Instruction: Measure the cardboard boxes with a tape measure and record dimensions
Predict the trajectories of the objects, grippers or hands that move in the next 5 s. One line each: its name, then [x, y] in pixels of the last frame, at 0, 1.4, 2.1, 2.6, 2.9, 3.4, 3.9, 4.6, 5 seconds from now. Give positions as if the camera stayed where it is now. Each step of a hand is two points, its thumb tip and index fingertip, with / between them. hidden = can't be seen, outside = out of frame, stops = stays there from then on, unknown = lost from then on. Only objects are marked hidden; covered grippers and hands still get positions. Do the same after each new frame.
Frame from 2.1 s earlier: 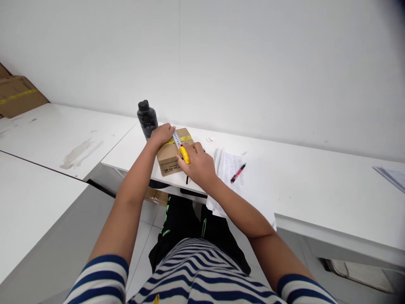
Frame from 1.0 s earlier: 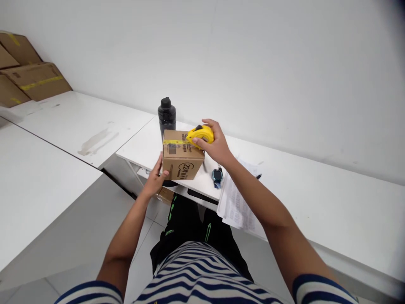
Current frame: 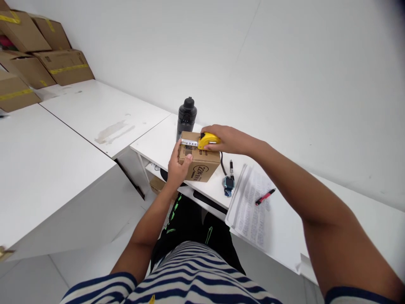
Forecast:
yellow tape measure: [209, 141] [190, 134] [254, 207] [261, 211] stops
red and black pen: [265, 197] [265, 197] [265, 197] [281, 196] [310, 218] [301, 209] [304, 211] [307, 212] [308, 213]
left hand: [190, 154]/[180, 139] [191, 153]/[172, 140] [260, 208]/[252, 197] [269, 211]/[263, 203] [269, 209]/[263, 203] [267, 212]/[261, 204] stops
right hand: [206, 147]/[199, 136] [189, 141]/[183, 126] [279, 186]/[273, 177] [293, 196]/[289, 186] [293, 199]/[285, 204] [281, 196]/[282, 207] [282, 198]/[280, 208] [283, 198]/[285, 210] [285, 199]/[286, 210]

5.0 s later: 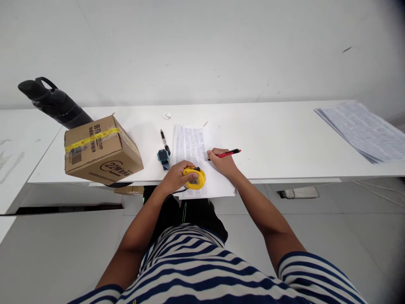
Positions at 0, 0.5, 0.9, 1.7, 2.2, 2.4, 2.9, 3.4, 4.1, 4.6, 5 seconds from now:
small cardboard box with yellow tape: [103, 151] [103, 151] [103, 151] [103, 151] [103, 151] [103, 151] [103, 151] [89, 163] [58, 192] [101, 167] [93, 170]
yellow tape measure: [194, 177] [194, 177] [192, 180] [94, 204] [137, 127] [126, 131] [125, 131] [125, 130] [100, 182] [117, 176] [112, 176]
red and black pen: [225, 155] [225, 154] [221, 155] [160, 184] stops
left hand: [198, 174]/[195, 169] [198, 174]/[194, 168] [195, 181]/[191, 172] [69, 212]/[95, 209] [0, 176]/[5, 191] [36, 167]/[42, 175] [10, 160]/[39, 140] unknown
right hand: [208, 152]/[213, 161] [208, 152]/[213, 160] [208, 150]/[208, 152] [93, 234]/[60, 205] [145, 126]/[148, 123] [132, 136]/[133, 131] [123, 139]/[124, 133] [123, 139]/[123, 134] [86, 203]/[81, 142] [74, 214]/[90, 161] [87, 199]/[84, 156]

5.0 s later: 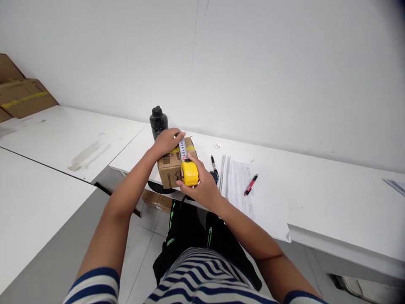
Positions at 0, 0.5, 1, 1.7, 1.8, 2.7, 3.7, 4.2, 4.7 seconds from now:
small cardboard box with yellow tape: [175, 165] [171, 162] [174, 172] [179, 179] [180, 179] [181, 172] [183, 172] [181, 168] [179, 166]
yellow tape measure: [190, 173] [213, 151] [175, 148] [160, 152] [163, 153] [214, 166] [218, 172] [213, 171] [209, 169]
red and black pen: [251, 185] [251, 185] [251, 185] [251, 185] [251, 185] [251, 185] [251, 185] [251, 185] [251, 177]
left hand: [185, 133]/[182, 139] [181, 173]/[175, 141] [155, 176]/[151, 160] [158, 167]/[156, 157] [158, 167]/[158, 157] [159, 165]/[162, 156] [160, 163]/[162, 156] [159, 161]/[161, 154] [159, 159]/[161, 152]
right hand: [179, 182]/[187, 152] [211, 156]/[214, 144] [168, 153]/[178, 144] [157, 160]/[160, 149] [160, 161]/[163, 150] [210, 174]/[213, 164] [216, 182]/[219, 163] [231, 185]/[234, 161] [263, 179]/[257, 177]

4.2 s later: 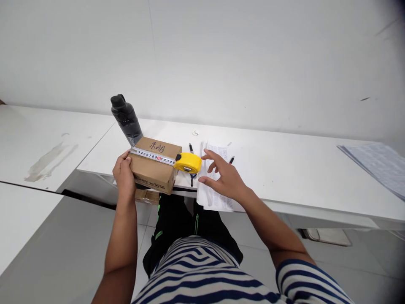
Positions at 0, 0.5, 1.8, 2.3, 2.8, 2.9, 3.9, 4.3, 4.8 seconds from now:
red and black pen: [230, 162] [225, 162] [254, 171] [255, 172] [255, 172] [256, 172] [257, 172] [236, 175] [213, 185]
right hand: [201, 175]/[204, 150] [237, 162]/[232, 161] [235, 169]/[236, 177] [235, 169]/[239, 178] [236, 170]/[238, 179] [237, 169]/[239, 178] [238, 169]/[241, 178] [241, 169]/[236, 163] [179, 173]/[180, 154]

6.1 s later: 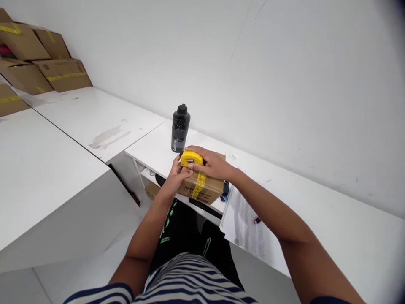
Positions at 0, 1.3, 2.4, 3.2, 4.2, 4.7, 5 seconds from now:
small cardboard box with yellow tape: [204, 179] [207, 173] [198, 164] [209, 178] [211, 172] stops
yellow tape measure: [192, 160] [251, 179] [251, 169] [210, 148] [255, 175] [261, 178] [246, 167]
left hand: [193, 169]/[185, 153] [194, 167]/[195, 155] [208, 192]/[208, 172] [193, 159]/[194, 147] [192, 160]/[198, 150] stops
right hand: [190, 165]/[183, 149] [248, 188]/[247, 170] [245, 171]/[266, 160] [206, 154]/[210, 137] [251, 183]/[254, 168] [256, 186]/[260, 171] [241, 174]/[245, 160]

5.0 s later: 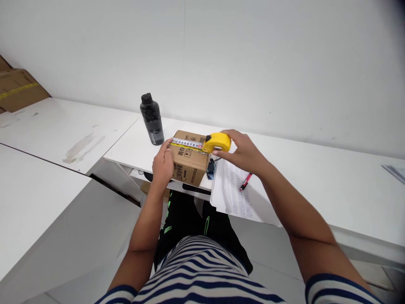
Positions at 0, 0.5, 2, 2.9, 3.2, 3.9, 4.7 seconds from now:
small cardboard box with yellow tape: [189, 157] [189, 162] [185, 148] stops
yellow tape measure: [217, 144] [179, 134] [238, 178] stops
red and black pen: [246, 182] hidden [288, 178] [283, 173] stops
left hand: [168, 149]/[172, 139] [162, 151]/[165, 141] [237, 173]/[230, 166] stops
right hand: [212, 152]/[214, 138] [176, 143]/[178, 126] [264, 171]/[269, 175] [259, 170]/[261, 180] [259, 171]/[260, 180] [261, 171]/[261, 181] [263, 171]/[262, 180]

